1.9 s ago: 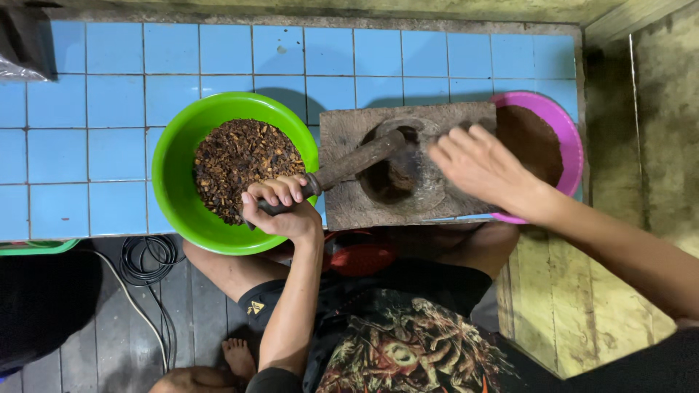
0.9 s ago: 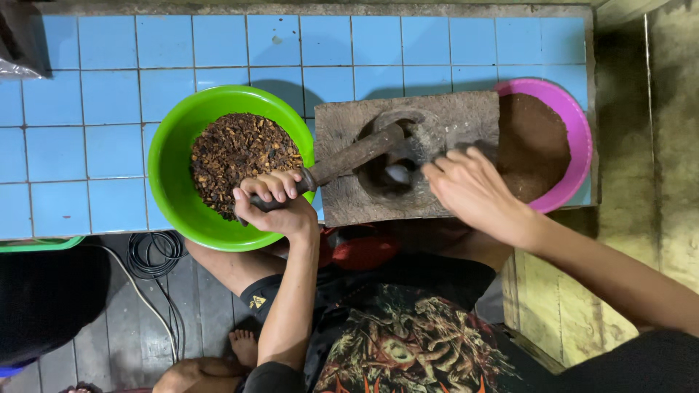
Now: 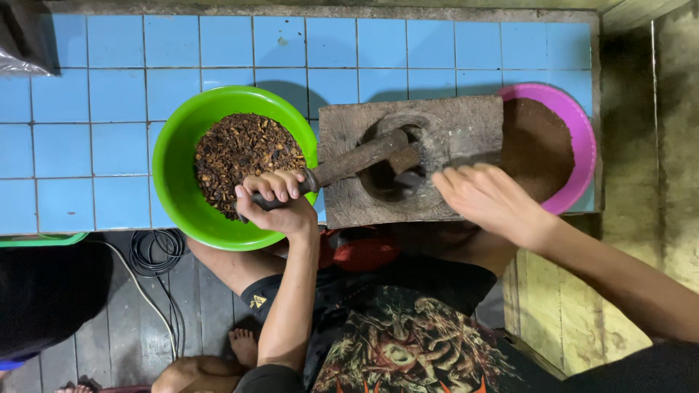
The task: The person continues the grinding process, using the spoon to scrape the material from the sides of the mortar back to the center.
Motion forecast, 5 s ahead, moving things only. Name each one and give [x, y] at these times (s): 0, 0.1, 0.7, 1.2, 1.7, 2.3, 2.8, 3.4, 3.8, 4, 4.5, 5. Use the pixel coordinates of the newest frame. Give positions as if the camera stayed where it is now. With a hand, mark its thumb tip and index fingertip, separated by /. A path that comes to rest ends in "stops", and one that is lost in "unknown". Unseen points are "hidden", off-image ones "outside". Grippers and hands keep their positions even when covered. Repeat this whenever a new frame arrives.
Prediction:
metal spoon: [430, 170] [427, 163] [417, 167] [416, 163] [421, 146] [423, 159] [422, 159] [425, 146] [421, 148] [424, 159] [420, 153] [427, 172]
right hand: [455, 183]/[452, 188] [455, 169]/[453, 171] [431, 178]/[432, 178] [433, 174]/[435, 175] [426, 162]/[428, 159] [439, 175]/[440, 175] [437, 156]/[438, 159] [437, 156]/[430, 156] [442, 163]/[430, 158] [447, 173]/[435, 168] [437, 169]/[419, 163] [436, 181]/[443, 179]

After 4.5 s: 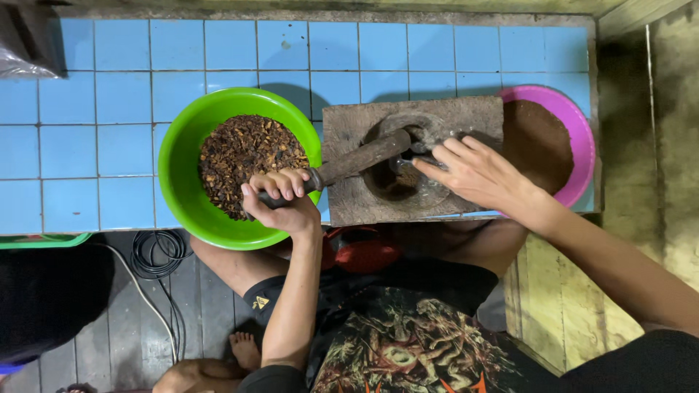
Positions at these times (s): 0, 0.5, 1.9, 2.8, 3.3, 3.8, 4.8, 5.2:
metal spoon: [423, 154] [430, 173] [415, 160] [415, 166] [425, 159] [429, 157] [421, 164] [429, 169]
right hand: [439, 169]/[422, 164] [439, 181]/[445, 180] [428, 163]/[420, 158] [423, 183]/[425, 186] [439, 160]/[446, 165] [443, 168]/[448, 174] [431, 167]/[426, 168] [457, 184]/[448, 182]

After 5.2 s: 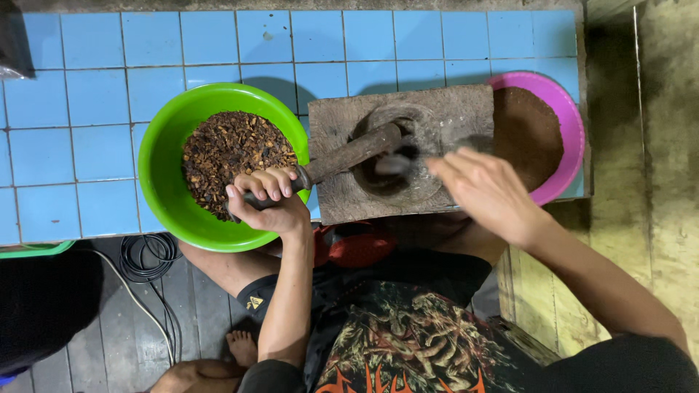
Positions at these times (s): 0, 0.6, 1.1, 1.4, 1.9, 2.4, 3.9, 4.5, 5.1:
dark pestle: [324, 167] [325, 166] [324, 166] [325, 166] [327, 166] [326, 166] [385, 147] [403, 149] [388, 147]
metal spoon: [418, 163] [412, 162] [423, 154] [411, 147] [416, 154] [420, 148] [505, 137] [524, 132] [496, 139]
left hand: [229, 190]/[261, 200] [229, 190]/[262, 200] [228, 190]/[261, 200] [228, 190]/[261, 200] [230, 189]/[263, 199] [229, 190]/[262, 200] [346, 126]/[347, 165] [390, 115]/[393, 152] [395, 116]/[399, 149]
right hand: [447, 177]/[438, 175] [426, 165]/[427, 167] [434, 159]/[443, 170] [423, 150]/[428, 159] [428, 159]/[431, 164] [434, 149]/[436, 156] [541, 144]/[520, 139] [562, 151]/[553, 136] [532, 150]/[523, 140]

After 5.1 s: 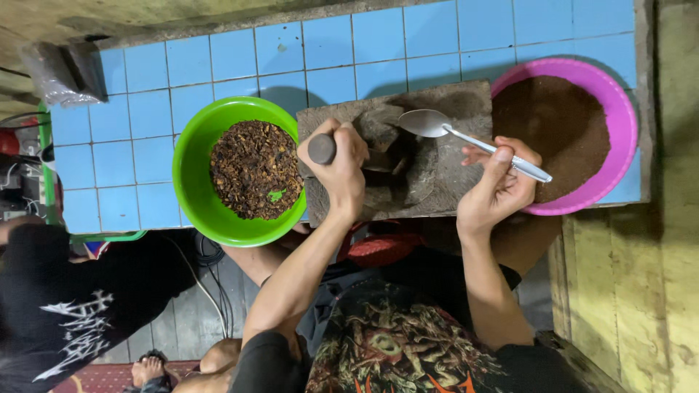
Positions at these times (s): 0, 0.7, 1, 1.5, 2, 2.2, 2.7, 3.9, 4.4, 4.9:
dark pestle: [345, 155] [344, 164] [341, 165] [355, 156] [364, 156] [350, 152] [355, 166] [362, 152] [345, 155] [360, 146]
left hand: [351, 124]/[357, 157] [355, 136]/[362, 164] [346, 137]/[350, 173] [366, 130]/[370, 160] [377, 131]/[373, 157] [361, 124]/[366, 152] [371, 142]/[370, 172] [377, 124]/[375, 154] [346, 120]/[354, 165] [374, 120]/[370, 155]
right hand: [510, 152]/[504, 140] [515, 160]/[509, 150] [516, 162]/[510, 151] [509, 163]/[503, 155] [507, 166]/[503, 153] [508, 164]/[502, 154] [504, 165]/[501, 153] [510, 169]/[505, 158] [505, 168]/[502, 159] [503, 166]/[500, 157]

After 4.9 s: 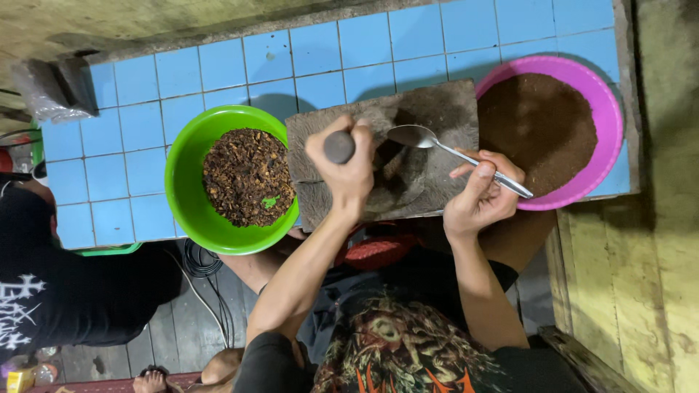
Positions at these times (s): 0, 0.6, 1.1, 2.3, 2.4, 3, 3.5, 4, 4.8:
dark pestle: [348, 151] [334, 160] [343, 169] [325, 175] [335, 171] [325, 175] [330, 173] [334, 172] [355, 170]
left hand: [361, 125]/[359, 159] [339, 131]/[348, 164] [358, 140]/[358, 177] [333, 149]/[334, 185] [352, 147]/[354, 178] [332, 146]/[337, 183] [319, 152]/[324, 189] [339, 146]/[342, 178] [373, 144]/[366, 172]

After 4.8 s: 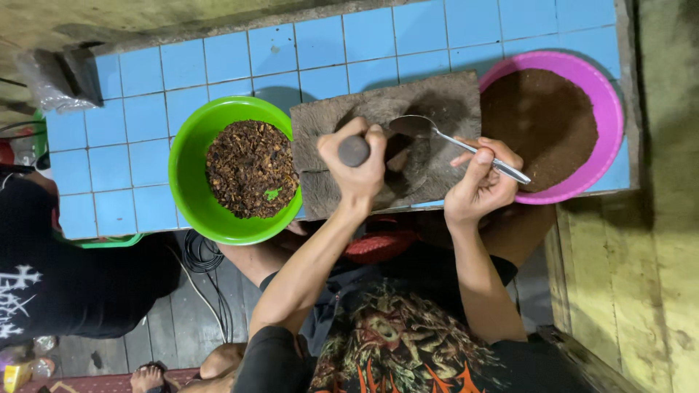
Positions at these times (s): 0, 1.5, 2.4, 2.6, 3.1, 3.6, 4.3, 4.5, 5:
dark pestle: [359, 153] [321, 129] [342, 131] [357, 139] [341, 132] [344, 141] [348, 151] [342, 151] [345, 132]
left hand: [378, 128]/[371, 156] [341, 102]/[341, 134] [366, 106]/[362, 134] [378, 116]/[365, 143] [359, 105]/[362, 132] [364, 117]/[360, 146] [370, 128]/[360, 155] [367, 130]/[363, 154] [366, 112]/[360, 142]

